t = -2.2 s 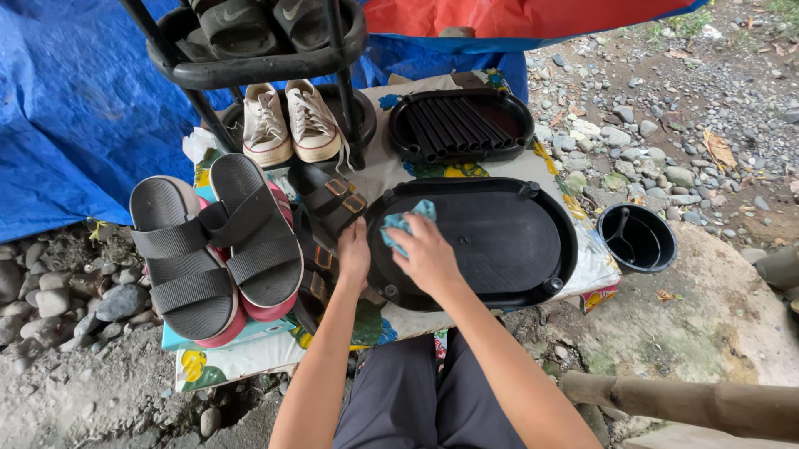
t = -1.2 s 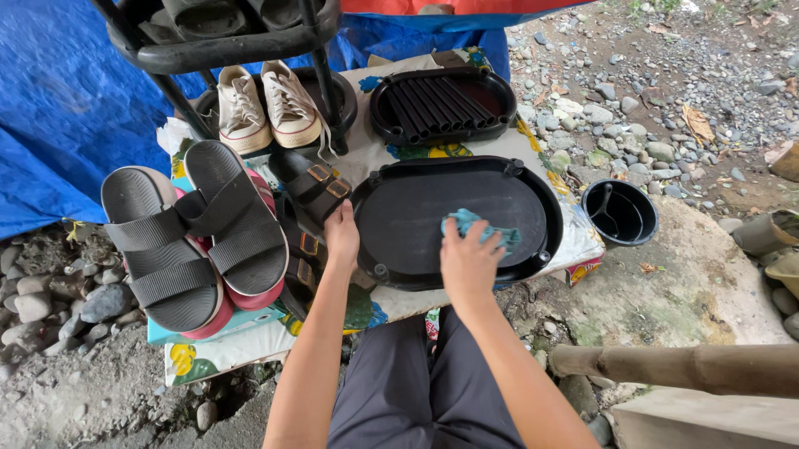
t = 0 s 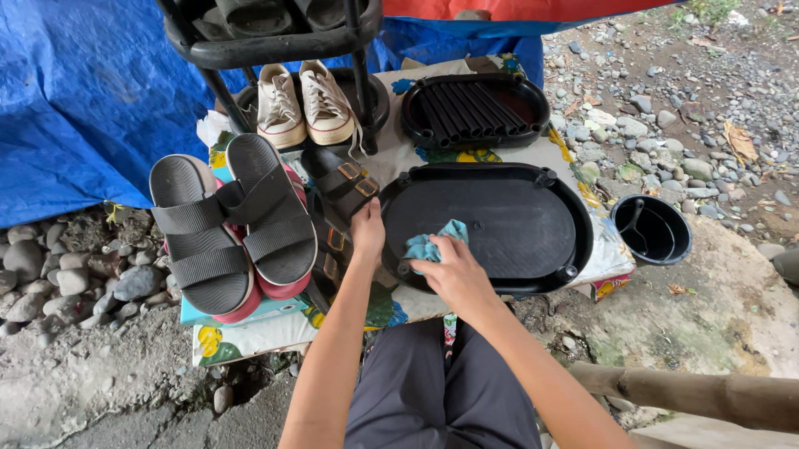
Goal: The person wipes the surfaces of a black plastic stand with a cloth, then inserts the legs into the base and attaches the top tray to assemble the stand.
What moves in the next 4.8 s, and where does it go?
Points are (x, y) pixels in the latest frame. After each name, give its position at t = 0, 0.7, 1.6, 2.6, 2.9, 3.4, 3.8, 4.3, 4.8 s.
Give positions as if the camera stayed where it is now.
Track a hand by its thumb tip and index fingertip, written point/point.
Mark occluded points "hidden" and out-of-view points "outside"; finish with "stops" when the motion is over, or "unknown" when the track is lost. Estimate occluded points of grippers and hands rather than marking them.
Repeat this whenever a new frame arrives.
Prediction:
light blue cloth: (436, 242) (451, 254) (436, 251) (531, 286) (459, 278) (537, 282) (572, 273) (565, 288) (593, 241)
right hand: (431, 278)/(413, 266) (451, 285)/(441, 282) (442, 282)/(426, 283) (525, 299)/(532, 264) (452, 304)/(448, 278) (525, 306)/(526, 284) (559, 275)/(577, 260) (555, 247)/(572, 258) (598, 222)/(607, 217)

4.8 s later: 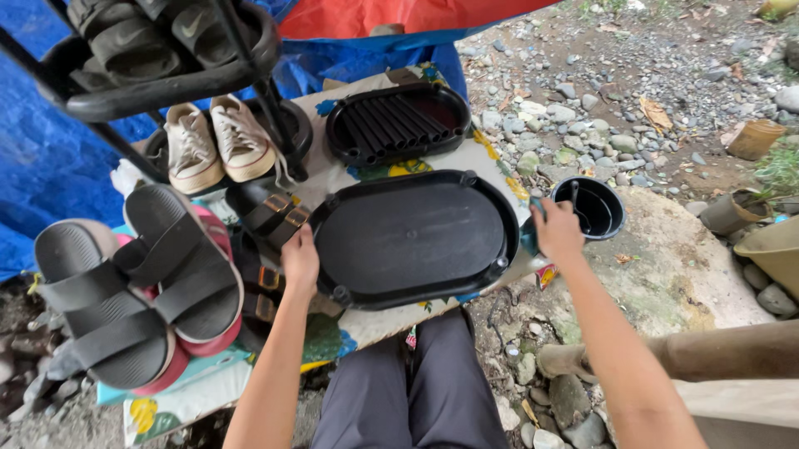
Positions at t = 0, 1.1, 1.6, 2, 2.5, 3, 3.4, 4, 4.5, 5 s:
black oval plastic tray: (413, 237) (406, 237) (410, 201) (413, 211) stops
black plastic leg tube: hidden hidden hidden hidden hidden (361, 132) (359, 136) (382, 125) (414, 201) (424, 203)
left hand: (305, 226)/(310, 229) (292, 215)/(300, 218) (308, 204)/(305, 187) (314, 215)/(312, 198) (322, 208)/(308, 187) (360, 161)/(355, 142) (378, 160)/(355, 141) (373, 147)/(372, 143) (398, 226)/(400, 204) (414, 234)/(411, 213)
right hand: (532, 208)/(541, 203) (514, 214)/(512, 210) (518, 182)/(511, 183) (514, 195)/(513, 188) (512, 192)/(515, 180) (463, 156)/(460, 141) (427, 160)/(421, 150) (428, 163)/(422, 144) (447, 166)/(435, 144) (521, 228)/(536, 198)

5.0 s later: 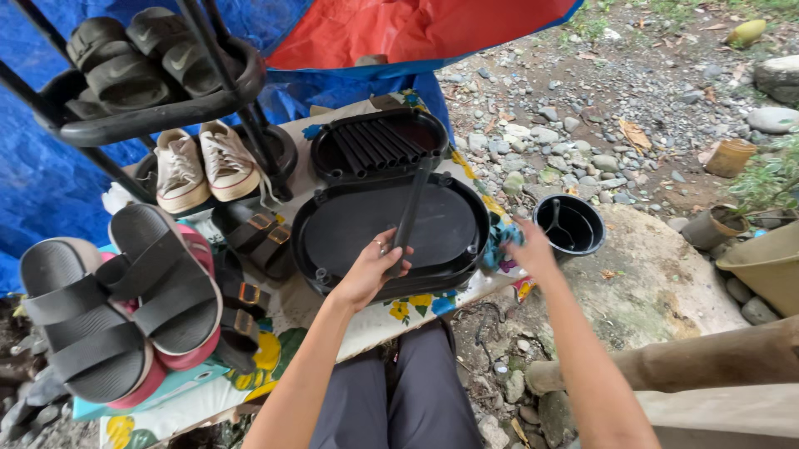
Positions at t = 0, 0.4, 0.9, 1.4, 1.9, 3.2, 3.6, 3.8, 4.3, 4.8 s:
light blue cloth: (503, 243) (525, 226) (399, 227) (402, 198) (384, 196) (367, 279) (375, 290) (363, 300) (337, 250) (320, 260)
black plastic leg tube: (408, 221) (408, 216) (414, 210) (400, 234) (388, 242) (376, 246) (374, 241) (364, 239) (307, 287) (317, 296)
left hand: (398, 250)/(397, 231) (400, 252)/(395, 233) (402, 263)/(396, 244) (393, 278)/(391, 262) (379, 277)/(380, 266) (362, 189)/(381, 202) (365, 186)/(379, 199) (356, 182)/(374, 197) (310, 243)/(294, 250) (321, 257)/(315, 258)
right hand: (504, 244)/(517, 215) (519, 228)/(536, 227) (397, 233)/(400, 228) (402, 191)/(397, 182) (394, 175)/(384, 172) (368, 266)/(370, 262) (366, 279)/(367, 276) (355, 289)/(357, 287) (338, 274)/(347, 236) (336, 266)/(342, 258)

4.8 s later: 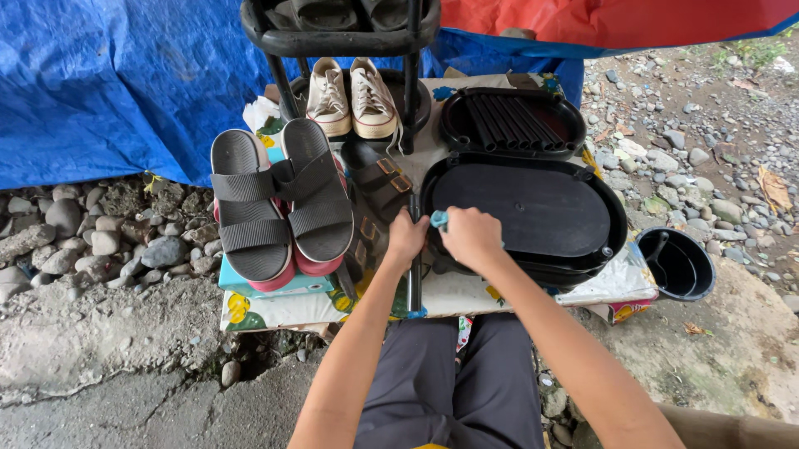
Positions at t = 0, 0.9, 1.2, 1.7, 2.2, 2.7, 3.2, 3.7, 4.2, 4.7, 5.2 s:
light blue cloth: (439, 220) (466, 226) (496, 247) (495, 271) (510, 283) (508, 282) (499, 273) stops
black plastic leg tube: (413, 253) (407, 256) (418, 253) (453, 234) (453, 179) (463, 190) (463, 188) (464, 196) stops
left hand: (428, 218)/(420, 217) (427, 211)/(410, 208) (420, 194)/(430, 187) (436, 192)/(438, 175) (467, 168)/(449, 130) (481, 181)/(471, 150) (491, 180)/(478, 171) (493, 178)/(480, 189) (478, 210)/(473, 195) (482, 204)/(479, 187) (476, 210)/(474, 197)
right hand: (446, 231)/(452, 225) (456, 221)/(462, 215) (484, 256)/(494, 225) (489, 285)/(477, 243) (497, 286)/(499, 262) (497, 282)/(497, 261) (487, 271)/(495, 257) stops

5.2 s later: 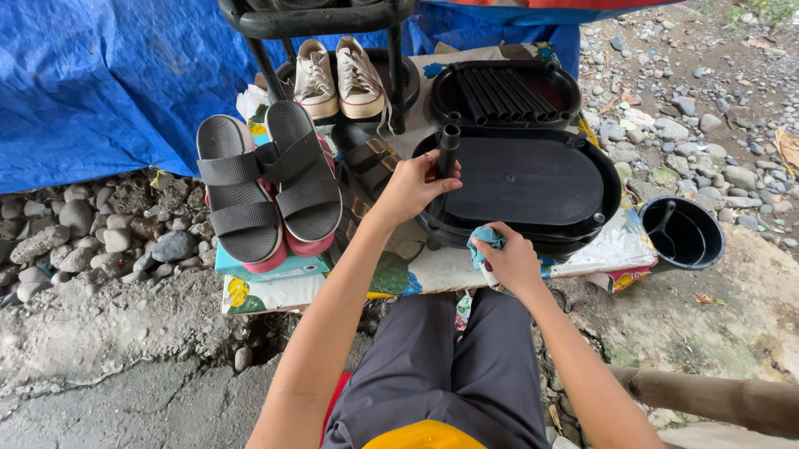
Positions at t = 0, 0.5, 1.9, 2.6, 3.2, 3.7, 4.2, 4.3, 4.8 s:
light blue cloth: (484, 246) (484, 246) (536, 207) (522, 204) (527, 206) (531, 196) (504, 192) (496, 191) (503, 166)
black plastic leg tube: (443, 171) (443, 174) (427, 152) stops
black plastic leg tube: hidden (468, 99) (468, 99) (468, 99) (463, 95) (527, 89) (544, 165) (539, 161) (505, 179)
left hand: (457, 184)/(454, 171) (438, 221)/(444, 189) (499, 171)/(486, 140) (476, 130)/(471, 126) (472, 125)/(450, 113) (503, 134)/(504, 129) (495, 203)/(499, 229) (490, 205)/(494, 230) (472, 219)/(482, 244)
right hand: (473, 240)/(483, 233) (474, 241)/(483, 230) (536, 186)/(536, 175) (530, 183)/(526, 177) (532, 185)/(528, 181) (542, 179)/(539, 169) (506, 185)/(507, 190) (499, 181)/(501, 184) (515, 140)/(506, 147)

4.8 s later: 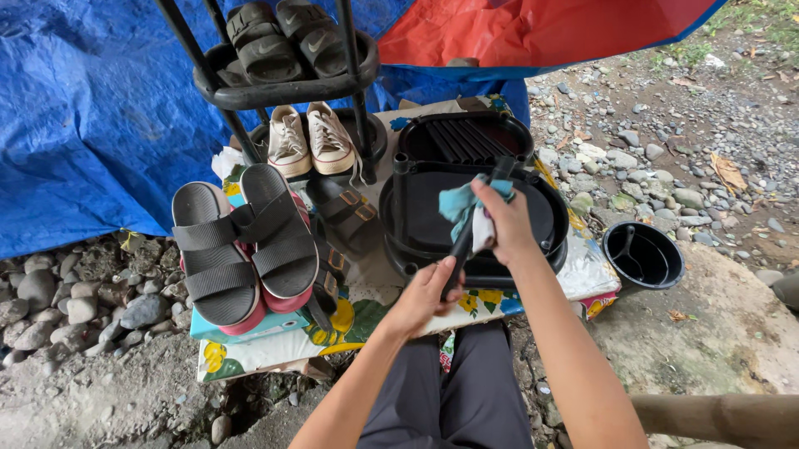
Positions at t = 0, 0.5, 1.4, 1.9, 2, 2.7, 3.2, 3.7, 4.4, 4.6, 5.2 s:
light blue cloth: (472, 207) (482, 186) (469, 207) (461, 221) (468, 222) (475, 240) (473, 265) (473, 289) (481, 295) (490, 305) (580, 238)
black plastic leg tube: (473, 224) (469, 229) (465, 223) (471, 218) (476, 231) (478, 241) (481, 236) (480, 235) (483, 236) (486, 238) (473, 263)
left hand: (449, 259)/(460, 281) (453, 258)/(459, 278) (454, 258)/(453, 278) (455, 264)/(449, 276) (453, 248)/(446, 265) (490, 186)/(495, 186) (489, 182)/(493, 183) (480, 173)/(487, 173) (483, 173)/(488, 179) (481, 177)/(487, 177) (476, 208)/(480, 215)
right hand: (480, 183)/(473, 189) (490, 156)/(489, 170) (470, 186)/(467, 194) (460, 205)/(462, 210) (465, 207)/(467, 212) (463, 231)/(472, 242) (463, 263)/(473, 263) (461, 285)/(466, 280) (468, 283)/(475, 286) (484, 281)/(483, 290) (559, 242)/(585, 230)

